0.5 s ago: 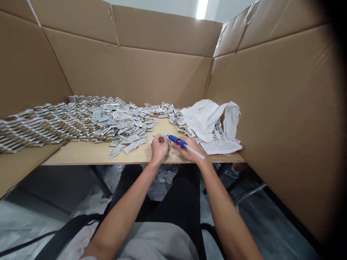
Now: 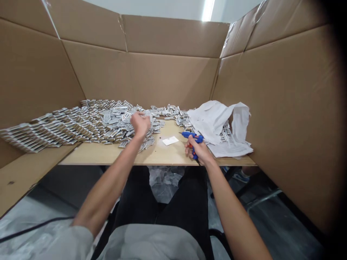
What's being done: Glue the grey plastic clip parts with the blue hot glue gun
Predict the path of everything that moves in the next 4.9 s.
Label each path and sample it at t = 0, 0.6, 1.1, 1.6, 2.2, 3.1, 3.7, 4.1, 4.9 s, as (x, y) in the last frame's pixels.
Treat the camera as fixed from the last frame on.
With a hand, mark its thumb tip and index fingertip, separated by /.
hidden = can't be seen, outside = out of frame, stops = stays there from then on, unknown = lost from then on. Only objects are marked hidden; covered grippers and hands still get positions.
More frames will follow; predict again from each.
blue hot glue gun: (193, 136) (204, 136) (201, 140) (204, 139) (211, 132) (200, 133) (199, 132) (197, 133) (193, 134)
grey plastic clip: hidden hidden hidden hidden (185, 134) (184, 143) (182, 138) (182, 139) (179, 138)
left hand: (149, 117)/(146, 117) (168, 130)/(168, 130) (180, 140)/(177, 137) (187, 135)/(189, 132) (184, 131)/(180, 133) (188, 140)/(182, 142) (189, 142)/(186, 141) (189, 143)/(187, 142) (185, 142)/(183, 141)
right hand: (190, 135)/(188, 146) (198, 142)/(199, 143) (202, 148)/(200, 145) (202, 149)/(201, 147) (197, 135)/(202, 138) (189, 137)/(192, 141) (186, 138)/(192, 140) (188, 140)/(191, 140) (186, 137)/(190, 143)

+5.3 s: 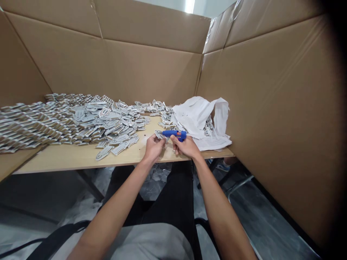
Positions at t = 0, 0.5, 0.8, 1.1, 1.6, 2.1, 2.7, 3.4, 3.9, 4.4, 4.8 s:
grey plastic clip: (160, 136) (160, 136) (159, 136) (159, 136) (157, 136) (156, 136) (157, 135) (157, 136) (158, 136) (154, 136) (115, 111)
left hand: (168, 139)/(165, 137) (167, 139)/(164, 137) (167, 138)/(164, 137) (166, 139)/(164, 137) (167, 137)/(162, 136) (164, 137)/(162, 136) (164, 137)/(163, 138) (162, 138)/(163, 140) (163, 137)/(163, 141) (159, 136)/(157, 136) (119, 110)/(121, 111)

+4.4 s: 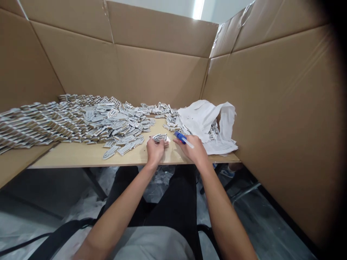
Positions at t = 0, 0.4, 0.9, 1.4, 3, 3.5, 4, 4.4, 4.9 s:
blue hot glue gun: (181, 137) (185, 136) (186, 137) (186, 138) (172, 138) (171, 135) (184, 131) (185, 132) (179, 133)
grey plastic clip: (159, 138) (122, 112) hidden hidden hidden hidden hidden hidden hidden
grey plastic clip: hidden hidden hidden hidden (159, 126) (160, 130) (162, 136) (163, 140) (167, 142)
left hand: (164, 138)/(162, 138) (126, 111)/(128, 112) unknown
right hand: (174, 139)/(179, 144) (179, 138)/(181, 144) (180, 140)/(183, 144) (186, 144)/(184, 143) (172, 146)/(172, 140) (170, 145)/(174, 140) (178, 140)/(180, 137) (178, 141)/(180, 140) (175, 141)/(177, 138)

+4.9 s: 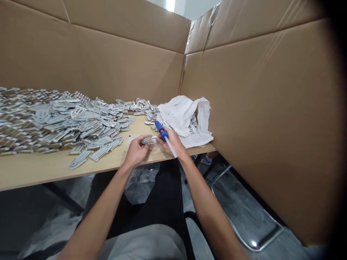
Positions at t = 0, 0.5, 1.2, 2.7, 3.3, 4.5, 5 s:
blue hot glue gun: (162, 131) (158, 131) (163, 131) (157, 137) stops
grey plastic clip: (149, 141) (147, 140) (146, 139) (140, 139) (140, 139) (137, 139) (137, 140)
left hand: (154, 144)/(154, 137) (152, 140)/(149, 137) (154, 142)/(148, 139) (148, 141)/(143, 140) (148, 141)/(144, 141) (145, 137)/(138, 137) (144, 139)/(138, 137)
right hand: (158, 139)/(159, 136) (159, 138)/(159, 137) (153, 140)/(158, 138) (149, 142)/(159, 148) (149, 141)/(155, 147) (151, 142)/(158, 148) (148, 143)/(155, 147)

